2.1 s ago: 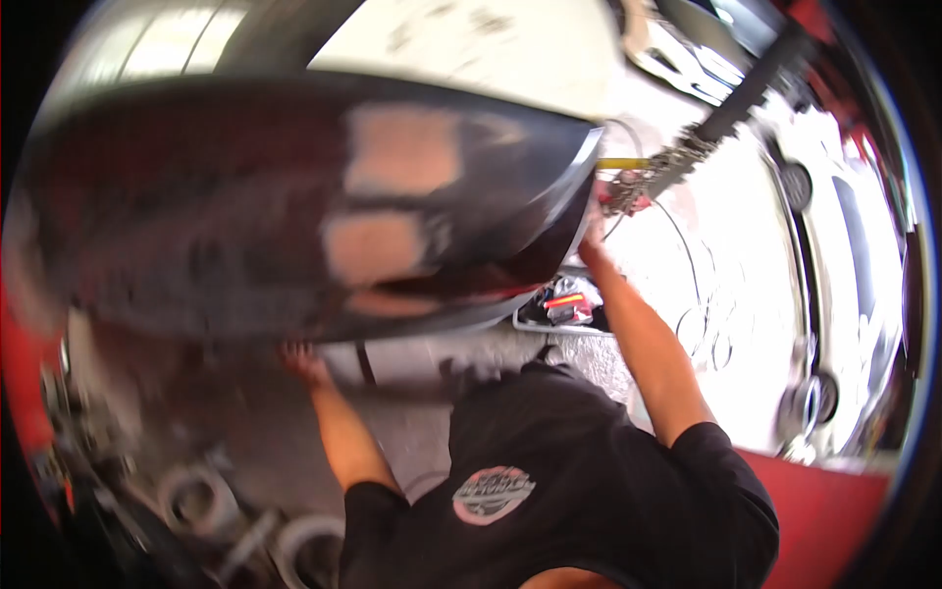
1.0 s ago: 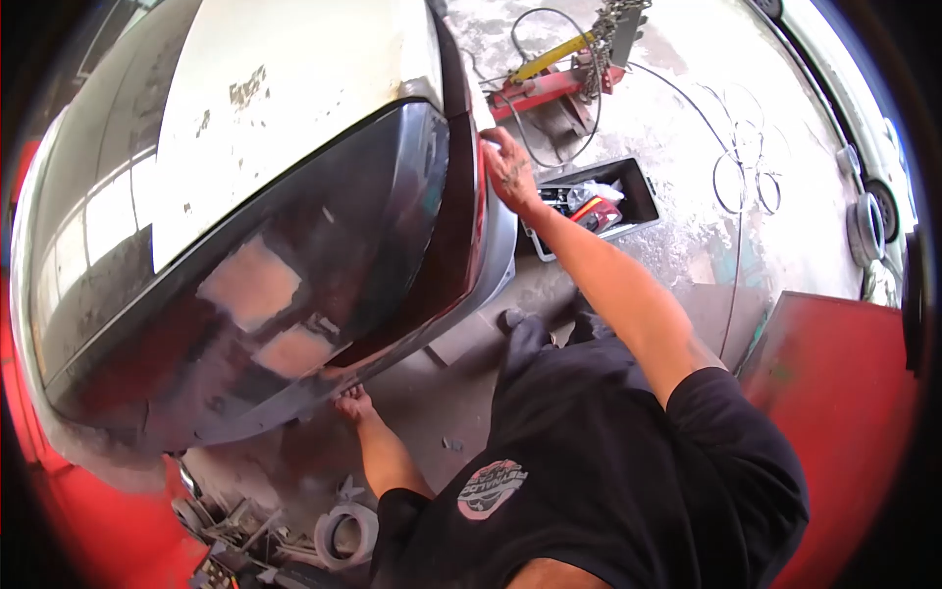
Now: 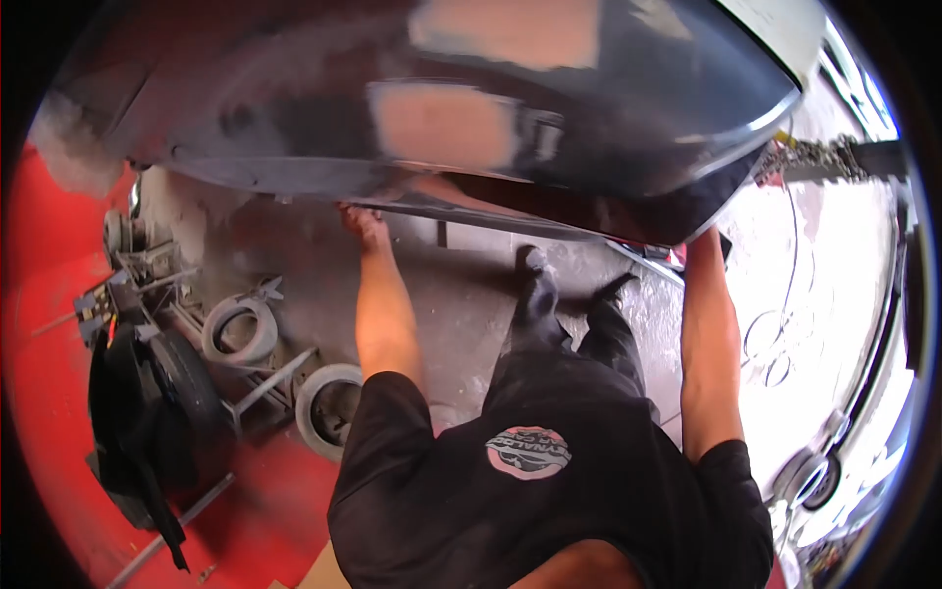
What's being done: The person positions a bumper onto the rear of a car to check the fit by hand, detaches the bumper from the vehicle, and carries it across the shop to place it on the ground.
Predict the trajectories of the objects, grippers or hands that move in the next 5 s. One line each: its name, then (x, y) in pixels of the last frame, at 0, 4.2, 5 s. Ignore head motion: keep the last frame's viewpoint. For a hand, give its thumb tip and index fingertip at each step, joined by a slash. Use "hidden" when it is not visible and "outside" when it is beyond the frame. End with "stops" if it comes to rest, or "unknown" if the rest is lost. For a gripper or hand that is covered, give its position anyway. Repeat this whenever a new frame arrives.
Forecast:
silver-blue car bumper cover: (567, 233) (633, 257) (734, 138)
left hand: (345, 194)/(342, 188) (343, 227)/(335, 224) (405, 250)/(409, 245)
right hand: (700, 125)/(687, 107) (723, 139)/(714, 132) (744, 167)/(735, 170)

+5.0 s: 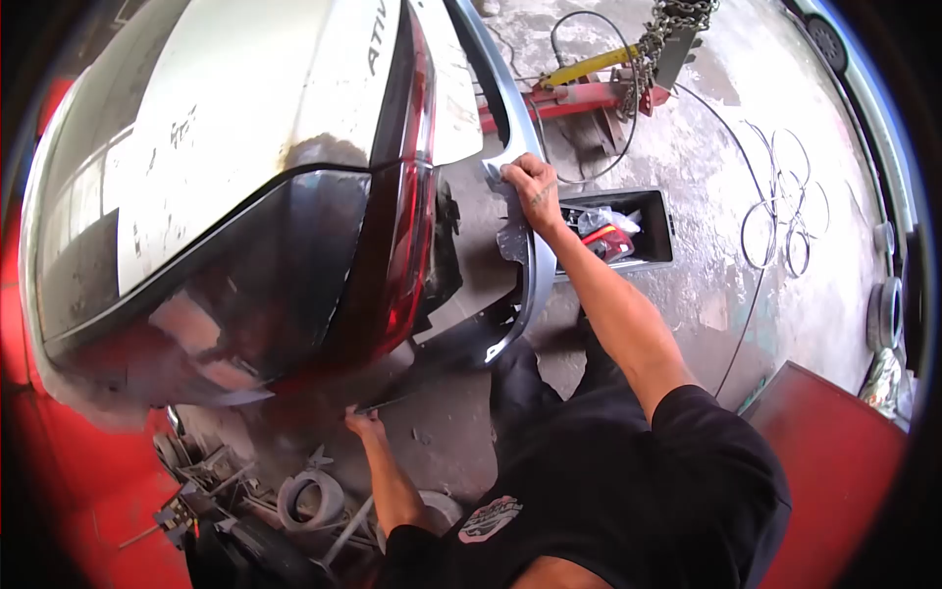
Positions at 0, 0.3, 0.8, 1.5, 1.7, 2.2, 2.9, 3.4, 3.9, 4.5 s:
silver-blue car bumper cover: (518, 130) (551, 136) (605, 119) (697, 114) (709, 117) (698, 94) (662, 101) (662, 208) (644, 341) (608, 507)
left hand: (350, 400)/(353, 395) (385, 394)/(385, 392) (419, 388)/(416, 384) (502, 331)/(486, 321) (688, 292)/(661, 252) (710, 288)/(701, 280) (632, 459)/(624, 456) (493, 527)/(488, 532) (451, 556)/(443, 558) outside
right hand: (507, 166)/(508, 173) (540, 174)/(540, 154) (627, 165)/(619, 138) (692, 175)/(685, 143) (695, 184)/(690, 152) (708, 161)/(698, 141) (656, 85)/(642, 79) (663, 169)/(640, 156) (663, 286)/(641, 264) (651, 435)/(632, 423)

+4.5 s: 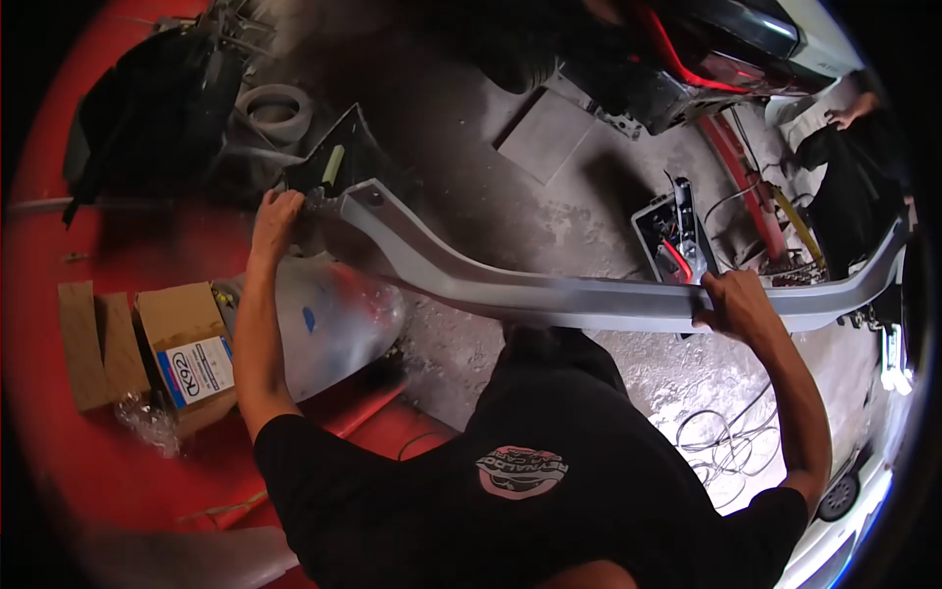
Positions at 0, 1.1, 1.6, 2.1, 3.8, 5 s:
silver-blue car bumper cover: (648, 305) (605, 415) (633, 496) (695, 538) (778, 565) (801, 559)
left hand: (297, 201)/(304, 192) (276, 152)/(284, 132) (354, 261)/(354, 236) (475, 464)/(477, 446) (755, 565)/(763, 561) (770, 582)/(774, 582)
right hand: (705, 311)/(716, 281) (550, 420)/(576, 405) (619, 511)/(641, 500) (670, 543)/(688, 532) (770, 566)/(779, 559) (795, 563)/(801, 558)

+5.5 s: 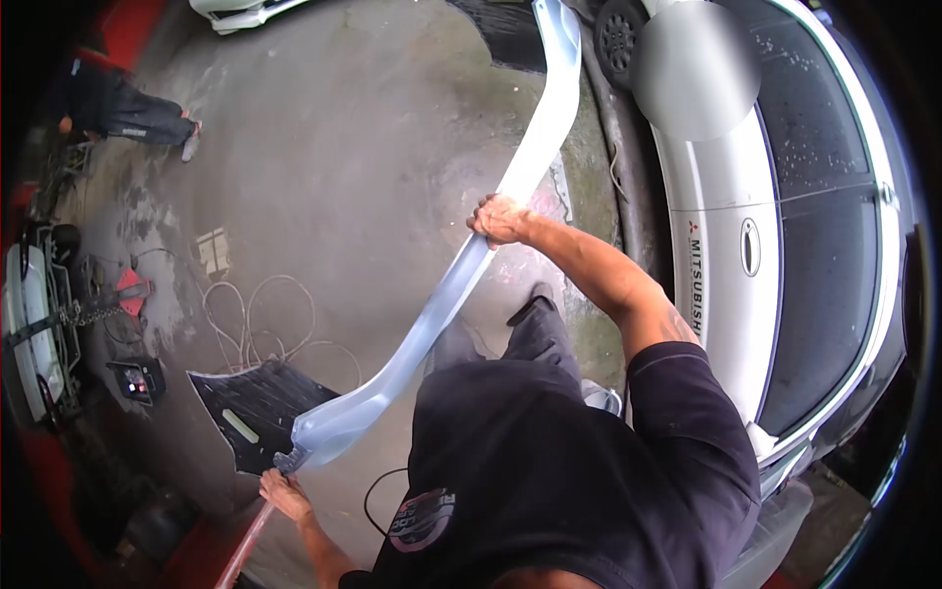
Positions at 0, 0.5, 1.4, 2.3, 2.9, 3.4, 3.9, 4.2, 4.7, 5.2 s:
silver-blue car bumper cover: (486, 247) (571, 194) (552, 284) (531, 276) (514, 309) (520, 300) (534, 278) (530, 292) (531, 298) (547, 282)
left hand: (293, 474)/(283, 470) (435, 458)/(431, 457) (498, 446)/(496, 444) (484, 453)/(479, 450) (490, 448)/(462, 447) (492, 452)/(475, 445) (489, 451)/(475, 445) (489, 453)/(477, 450) stops
right hand: (493, 238)/(484, 222) (574, 192)/(565, 178) (583, 219)/(572, 209) (550, 234)/(548, 234) (554, 262)/(543, 248) (541, 281)/(549, 261) (541, 271)/(559, 259) (537, 281)/(558, 263) (521, 392)/(524, 376) (500, 465)/(512, 436)

